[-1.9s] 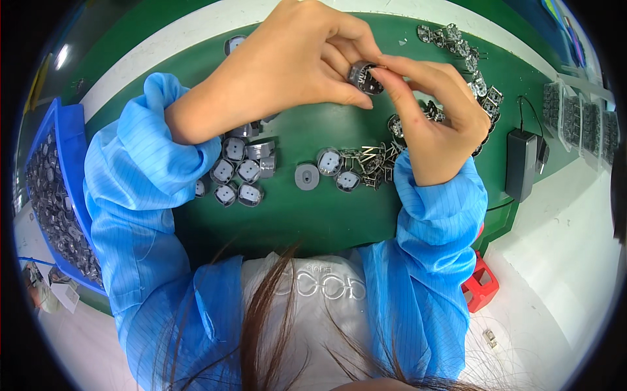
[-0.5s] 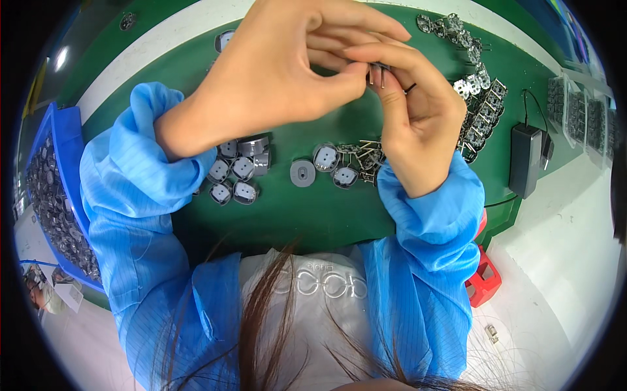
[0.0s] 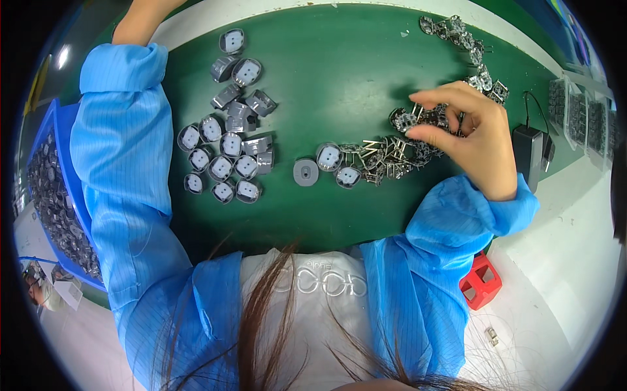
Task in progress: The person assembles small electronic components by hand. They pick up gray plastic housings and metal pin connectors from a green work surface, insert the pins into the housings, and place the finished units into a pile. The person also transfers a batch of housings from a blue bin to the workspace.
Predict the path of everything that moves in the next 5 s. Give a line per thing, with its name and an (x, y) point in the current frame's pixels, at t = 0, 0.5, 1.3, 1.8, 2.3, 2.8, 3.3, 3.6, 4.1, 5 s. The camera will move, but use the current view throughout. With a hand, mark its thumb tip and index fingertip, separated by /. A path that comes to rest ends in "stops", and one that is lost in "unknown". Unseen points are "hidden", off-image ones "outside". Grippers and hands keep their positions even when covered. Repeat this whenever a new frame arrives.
gray plastic housing: (232, 41) (284, 34) (321, 56) (358, 65) (369, 65) (364, 79) (359, 72) (367, 62) hidden hidden
metal pin connector: (405, 119) (375, 90) (376, 75) (371, 61) (398, 62) (375, 82) (366, 79) (370, 79) hidden hidden
gray plastic housing: (248, 71) (248, 71) (248, 71) (248, 71) (248, 71) (248, 71) (248, 71) (248, 71) (248, 71) (332, 76)
metal pin connector: hidden hidden hidden hidden hidden hidden hidden hidden (334, 72) (380, 67)
left hand: outside (287, 39)/(278, 27) (312, 63)/(332, 39) (358, 93)/(364, 58) (358, 89)/(370, 60) (353, 103)/(367, 75) (356, 89)/(370, 71) (354, 80)/(379, 60) outside (318, 93)/(339, 64)
right hand: (413, 134)/(417, 98) (382, 84)/(383, 82) (380, 87)/(381, 66) (379, 76)/(374, 58) (396, 74)/(407, 57) (386, 75)/(386, 59) (380, 75)/(378, 59) (367, 78)/(362, 39) (353, 75)/(348, 35) (375, 72)/(388, 60)

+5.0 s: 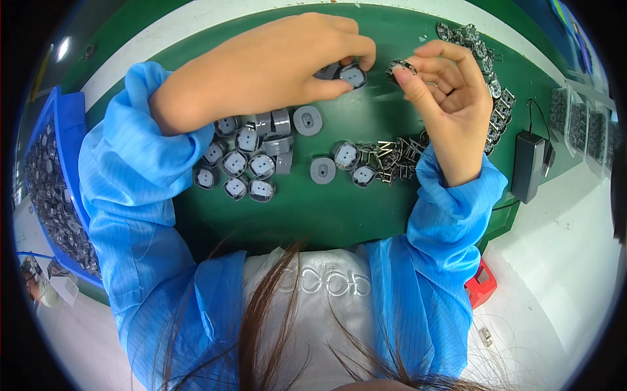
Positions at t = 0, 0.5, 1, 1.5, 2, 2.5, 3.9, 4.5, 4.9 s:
gray plastic housing: (353, 75) (371, 77) (379, 76) (376, 70) hidden hidden hidden hidden hidden
metal pin connector: (402, 70) (383, 82) (389, 79) (379, 84) hidden hidden hidden hidden hidden
gray plastic housing: (247, 60) (247, 60) (247, 60) (247, 60) (247, 60) (312, 86) (383, 83) (374, 82) (376, 72)
metal pin connector: hidden hidden hidden hidden hidden (443, 94) (397, 90) (384, 91) (383, 87)
left hand: (338, 92)/(360, 64) (351, 91)/(382, 66) (365, 98)/(377, 68) (358, 83)/(376, 65) outside (314, 95)/(330, 62) (372, 102)/(391, 66) (362, 99)/(379, 77) (357, 77)/(375, 53)
right hand: (396, 75)/(409, 64) (390, 78)/(395, 66) (394, 69)/(404, 63) (375, 78)/(377, 46) (452, 90)/(453, 70) (452, 94)/(443, 80) (399, 81)/(407, 68) (389, 85)/(397, 71) (387, 86)/(402, 28)

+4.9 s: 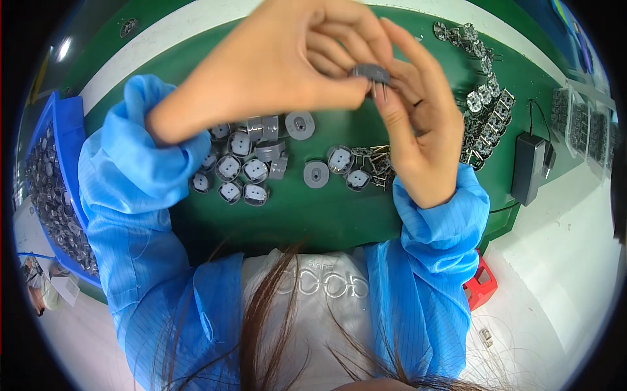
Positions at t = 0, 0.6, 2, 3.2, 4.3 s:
gray plastic housing: (300, 124) (300, 124) (364, 90) (360, 108) (368, 80)
metal pin connector: hidden (390, 88) (373, 93) (369, 112) (376, 93)
left hand: (351, 79)/(369, 54) (305, 77)/(329, 47) (355, 114)/(357, 81) (353, 137)/(372, 106) (342, 92)/(371, 77)
right hand: (383, 88)/(398, 27) (390, 93)/(399, 79) (385, 91)/(386, 73) (376, 96)/(377, 82) (361, 95)/(369, 33)

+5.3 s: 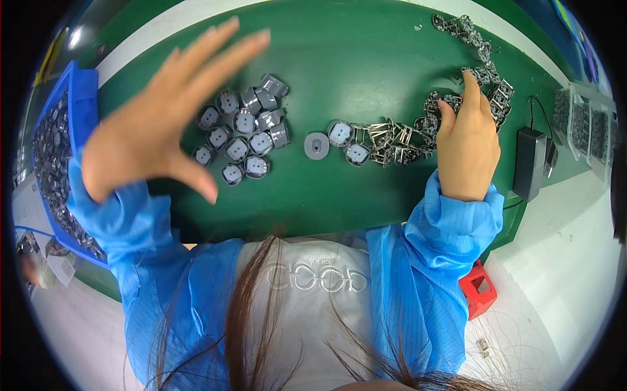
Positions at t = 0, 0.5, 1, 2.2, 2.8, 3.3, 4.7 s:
gray plastic housing: (274, 86) (368, 59) (395, 41) (410, 44) (416, 42) hidden hidden
metal pin connector: hidden (426, 69) (468, 41) (429, 46) (426, 53) hidden hidden
gray plastic housing: hidden hidden (370, 66) (370, 66) (370, 66) (370, 66) (425, 55)
metal pin connector: hidden hidden hidden hidden hidden (404, 80) (435, 62)
gray plastic housing: (257, 166) (338, 142) stops
gray plastic housing: (232, 174) (315, 125) (322, 124) stops
gray plastic housing: (261, 143) (362, 135) (368, 141) stops
gray plastic housing: (245, 122) (344, 114) (350, 115) stops
gray plastic housing: (279, 135) (371, 112) (383, 111) stops
gray plastic housing: (269, 119) (362, 96) (366, 99) (366, 99) (366, 99) (366, 99) hidden
left hand: (214, 178)/(248, 40) (325, 159)/(374, 76) (395, 49)/(413, 47) (410, 66)/(405, 27) (405, 49)/(415, 33) outside (418, 77)/(424, 48)
right hand: (443, 102)/(464, 77) (414, 72)/(428, 66) (465, 44)/(462, 28) (435, 40)/(445, 31) (424, 45)/(421, 10) (405, 84)/(417, 68) (438, 53)/(447, 45)

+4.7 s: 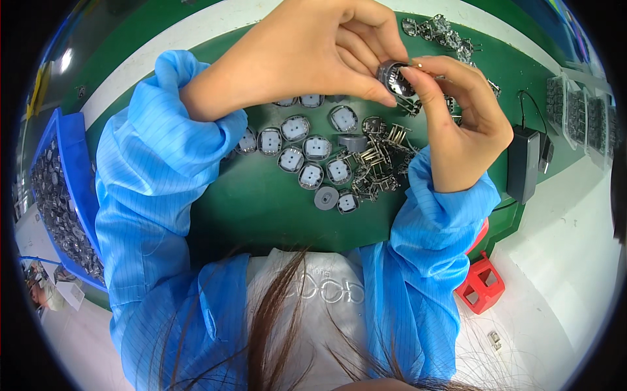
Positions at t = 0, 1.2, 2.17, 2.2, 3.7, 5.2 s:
gray plastic housing: (312, 99) hidden hidden hidden (344, 60) (383, 67)
metal pin connector: hidden hidden hidden hidden (416, 80) (392, 81)
left hand: (384, 101)/(391, 66) (386, 94)/(398, 66) (380, 91)/(387, 64) (383, 94)/(389, 65) (348, 93)/(343, 63) (377, 91)/(385, 64)
right hand: (407, 69)/(416, 60) (407, 65)/(421, 61) (393, 68)/(398, 34) (392, 72)/(393, 36) (407, 91)/(397, 58) (388, 80)/(387, 42)

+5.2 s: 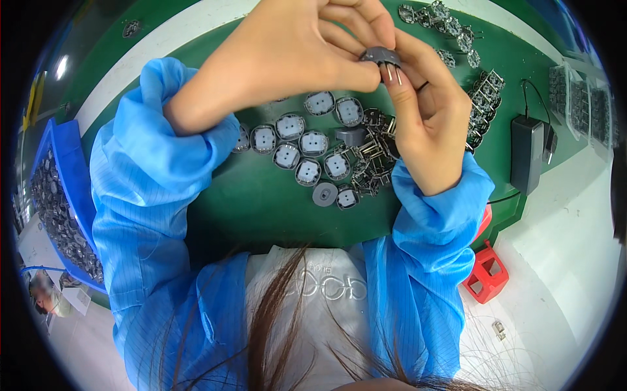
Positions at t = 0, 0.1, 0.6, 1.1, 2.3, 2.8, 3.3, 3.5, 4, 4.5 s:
gray plastic housing: (319, 102) (319, 102) (319, 102) (326, 75) (379, 75) (376, 59) hidden hidden hidden hidden
gray plastic housing: (349, 110) (349, 110) (349, 110) (349, 110) (349, 110) (349, 110) (349, 110) (349, 110) (354, 76) (370, 75)
metal pin connector: hidden hidden hidden hidden (400, 109) (400, 109) (400, 109) (398, 108) (384, 77) (386, 85)
left hand: (375, 82)/(382, 52) (377, 78)/(386, 48) outside (309, 90)/(337, 66) (365, 100)/(390, 64) (366, 82)/(383, 59) outside outside (349, 85)/(363, 58) (373, 97)/(378, 63)
right hand: (386, 70)/(384, 30) (385, 69)/(385, 27) (379, 123)/(384, 90) (392, 105)/(385, 87) (401, 67)/(403, 56) (375, 76)/(373, 26) (400, 118)/(410, 89) (398, 124)/(408, 98) (390, 90)/(397, 81) (395, 73)/(406, 63)

